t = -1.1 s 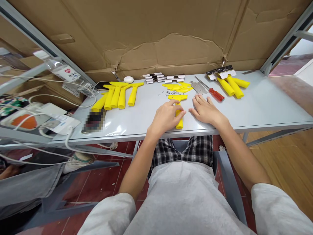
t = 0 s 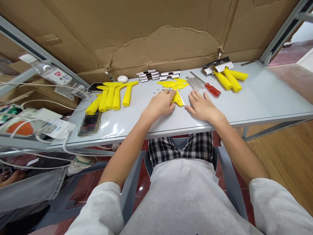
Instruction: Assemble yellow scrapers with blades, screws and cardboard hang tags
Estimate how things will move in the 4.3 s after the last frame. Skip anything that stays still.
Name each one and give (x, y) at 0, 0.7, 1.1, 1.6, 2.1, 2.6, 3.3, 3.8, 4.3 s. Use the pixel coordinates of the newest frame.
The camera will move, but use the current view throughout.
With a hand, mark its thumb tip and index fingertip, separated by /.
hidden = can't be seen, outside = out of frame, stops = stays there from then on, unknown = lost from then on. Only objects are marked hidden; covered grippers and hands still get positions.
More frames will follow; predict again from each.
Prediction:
yellow scraper: (174, 99) (173, 99) (173, 99) (173, 100) (166, 100) (157, 101) stops
small metal screw: hidden hidden hidden hidden hidden hidden (177, 81) (171, 87) (170, 89)
left hand: (171, 102)/(175, 94) (172, 102)/(173, 100) (171, 103)/(173, 99) (172, 103)/(174, 97) unknown
right hand: (185, 106)/(188, 95) (186, 106)/(188, 95) (186, 106)/(179, 97) (187, 106)/(179, 98) (187, 94)/(181, 83) (179, 89)/(176, 90) (174, 80)/(177, 82) (165, 87)/(170, 86) (165, 90)/(169, 89)

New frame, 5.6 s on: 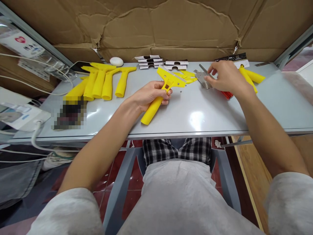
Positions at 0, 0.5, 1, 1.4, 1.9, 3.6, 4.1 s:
red-handled screwdriver: (218, 84) (218, 80) (219, 55) (221, 61) (219, 70) (217, 65) (216, 64)
left hand: (170, 100)/(169, 91) (169, 100)/(168, 91) (167, 96)/(166, 88) (168, 96)/(163, 86) (168, 97)/(165, 88) (170, 95)/(163, 87) (170, 95)/(166, 89)
right hand: (206, 78)/(207, 75) (223, 81)/(221, 72) (225, 51)/(236, 47) (226, 60)/(235, 52) (222, 69)/(230, 59) (228, 61)/(241, 51) (232, 55)/(242, 39)

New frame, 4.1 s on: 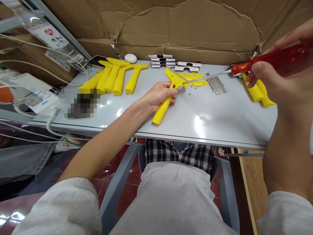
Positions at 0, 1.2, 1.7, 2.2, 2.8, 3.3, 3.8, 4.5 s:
right hand: (253, 61)/(267, 45) (243, 70)/(262, 46) (244, 75)/(266, 40) (244, 74)/(265, 40) (245, 79)/(268, 40) (247, 78)/(267, 39) (250, 70)/(267, 38) (252, 73)/(269, 38)

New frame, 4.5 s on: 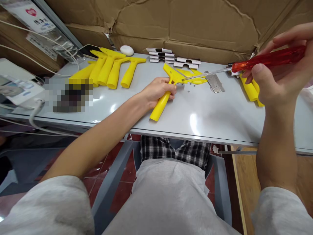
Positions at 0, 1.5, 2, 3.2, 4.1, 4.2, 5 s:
right hand: (252, 73)/(268, 39) (238, 87)/(269, 37) (245, 78)/(275, 34) (244, 79)/(275, 30) (245, 72)/(261, 42) (247, 76)/(266, 39) (248, 66)/(263, 45)

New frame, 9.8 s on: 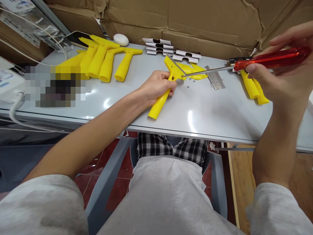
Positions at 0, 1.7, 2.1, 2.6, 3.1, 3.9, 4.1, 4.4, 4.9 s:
yellow scraper: (166, 90) (167, 90) (168, 90) (169, 88) (170, 91) (178, 100) (180, 99) (181, 99) (183, 100)
red-handled screwdriver: (236, 66) (264, 44) (230, 74) (225, 78) (223, 78) (223, 79) (222, 78) (224, 79) (224, 79)
left hand: (177, 89)/(174, 83) (180, 89)/(174, 79) (179, 89)/(173, 80) (179, 87)/(176, 80) (179, 85)/(174, 79) (180, 93)/(176, 91) (182, 92)/(177, 91) (184, 90)/(179, 92) (166, 100)/(166, 87)
right hand: (239, 79)/(265, 43) (260, 51)/(279, 46) (229, 80)/(238, 80) (226, 83)/(228, 82) (226, 85)/(225, 83) (225, 86)/(222, 84) (218, 86)/(216, 86) (193, 94)/(191, 91) (188, 100)/(195, 89)

